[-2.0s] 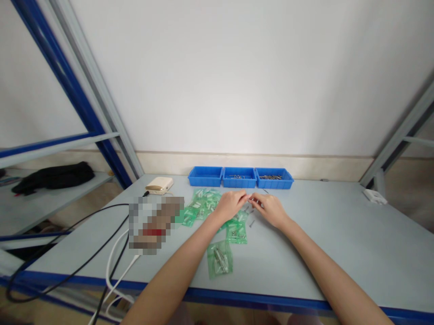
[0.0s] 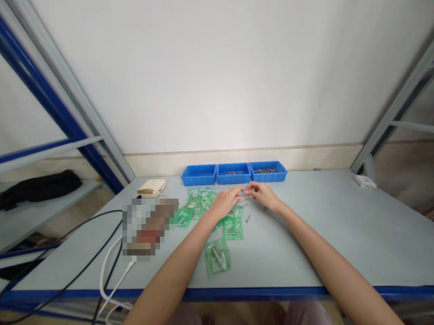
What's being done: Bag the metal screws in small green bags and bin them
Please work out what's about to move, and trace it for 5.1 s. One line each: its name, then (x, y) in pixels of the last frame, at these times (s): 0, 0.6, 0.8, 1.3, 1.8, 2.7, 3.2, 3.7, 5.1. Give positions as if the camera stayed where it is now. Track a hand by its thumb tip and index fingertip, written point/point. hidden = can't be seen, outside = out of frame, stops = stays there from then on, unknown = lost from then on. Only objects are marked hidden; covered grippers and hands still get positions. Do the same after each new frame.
left hand: (241, 197)/(244, 193) (240, 190)/(240, 196) (241, 191)/(241, 193) (241, 191)/(240, 195) (242, 191)/(240, 194) (241, 190)/(240, 194) (242, 191)/(240, 192) (242, 191)/(241, 193) (234, 185)/(230, 199)
right hand: (245, 192)/(245, 193) (244, 191)/(242, 190) (243, 190)/(242, 191) (244, 191)/(242, 191) (244, 190)/(241, 193) (243, 191)/(241, 194) (244, 190)/(242, 191) (244, 191)/(242, 190) (240, 182)/(238, 180)

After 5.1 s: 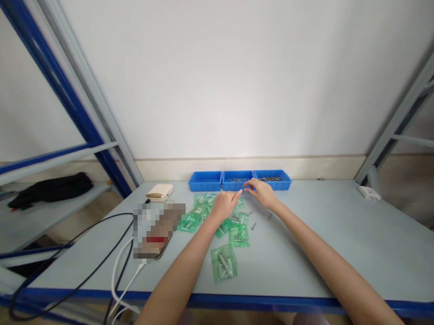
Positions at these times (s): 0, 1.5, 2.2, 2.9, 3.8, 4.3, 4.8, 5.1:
gray wall plug with screw: (250, 213) (250, 198) stops
left hand: (241, 191)/(236, 204) (248, 199)/(247, 204) (248, 198)/(245, 204) (248, 198)/(246, 202) (248, 198)/(247, 197) (248, 198)/(246, 197) (249, 199)/(246, 199) (247, 197)/(241, 206)
right hand: (245, 188)/(244, 187) (252, 199)/(250, 200) (250, 200)/(249, 200) (250, 199)/(249, 202) (251, 197)/(248, 200) (251, 196)/(247, 199) (251, 197)/(249, 201) (250, 200)/(247, 200)

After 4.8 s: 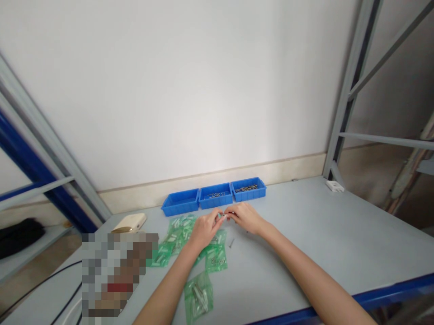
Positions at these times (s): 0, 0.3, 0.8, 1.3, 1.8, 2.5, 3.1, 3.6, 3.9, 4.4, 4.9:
gray wall plug with screw: hidden hidden hidden hidden hidden hidden (229, 228) (228, 215) stops
left hand: (224, 217)/(222, 217) (222, 215)/(218, 226) (221, 215)/(218, 225) (222, 216)/(220, 224) (223, 216)/(221, 225) (207, 206)/(208, 217) (216, 212)/(215, 218) (226, 221)/(227, 218) (221, 215)/(223, 218) stops
right hand: (226, 215)/(225, 220) (225, 218)/(223, 219) (225, 220)/(222, 219) (225, 218)/(225, 220) (225, 218)/(225, 219) (217, 193)/(216, 187) (228, 226)/(228, 227) (227, 212)/(229, 214) (226, 213)/(225, 213) (227, 218)/(229, 216) (227, 219)/(229, 216)

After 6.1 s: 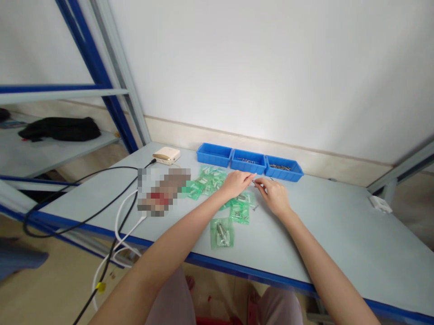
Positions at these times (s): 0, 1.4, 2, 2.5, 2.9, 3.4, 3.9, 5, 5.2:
left hand: (255, 176)/(249, 186) (246, 180)/(246, 179) (252, 176)/(248, 183) (251, 178)/(247, 184) (251, 178)/(249, 183) (252, 177)/(249, 182) (252, 177)/(250, 180) (255, 174)/(249, 183) (255, 175)/(252, 181)
right hand: (257, 185)/(254, 184) (249, 176)/(249, 178) (255, 180)/(251, 178) (253, 182)/(251, 181) (255, 182)/(252, 182) (255, 180)/(251, 180) stops

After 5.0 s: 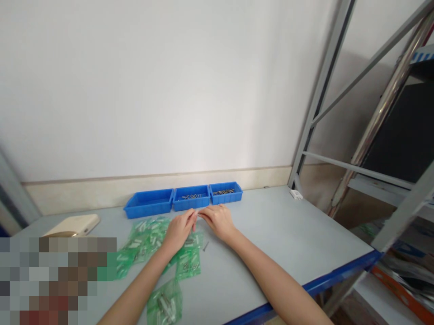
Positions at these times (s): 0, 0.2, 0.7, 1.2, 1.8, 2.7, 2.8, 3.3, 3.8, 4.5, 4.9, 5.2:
gray wall plug with screw: hidden hidden hidden hidden hidden (223, 232) (223, 232) (221, 224) (199, 215) (195, 211) (197, 216) (195, 217)
left hand: (197, 213)/(195, 225) (198, 214)/(198, 221) (194, 213)/(194, 221) (194, 212)/(191, 228) (194, 212)/(191, 226) (186, 212)/(189, 227) (190, 214)/(191, 228) (194, 218)/(195, 217) (198, 221)/(198, 222) (194, 213)/(195, 218) stops
right hand: (200, 215)/(199, 216) (200, 215)/(199, 218) (200, 215)/(197, 216) (198, 216)/(196, 219) (198, 216)/(196, 219) (215, 199)/(210, 195) (226, 225)/(220, 218) (218, 223)/(220, 224) (201, 211)/(201, 214) (198, 214)/(195, 213) (198, 219)/(195, 222) (196, 220)/(195, 221)

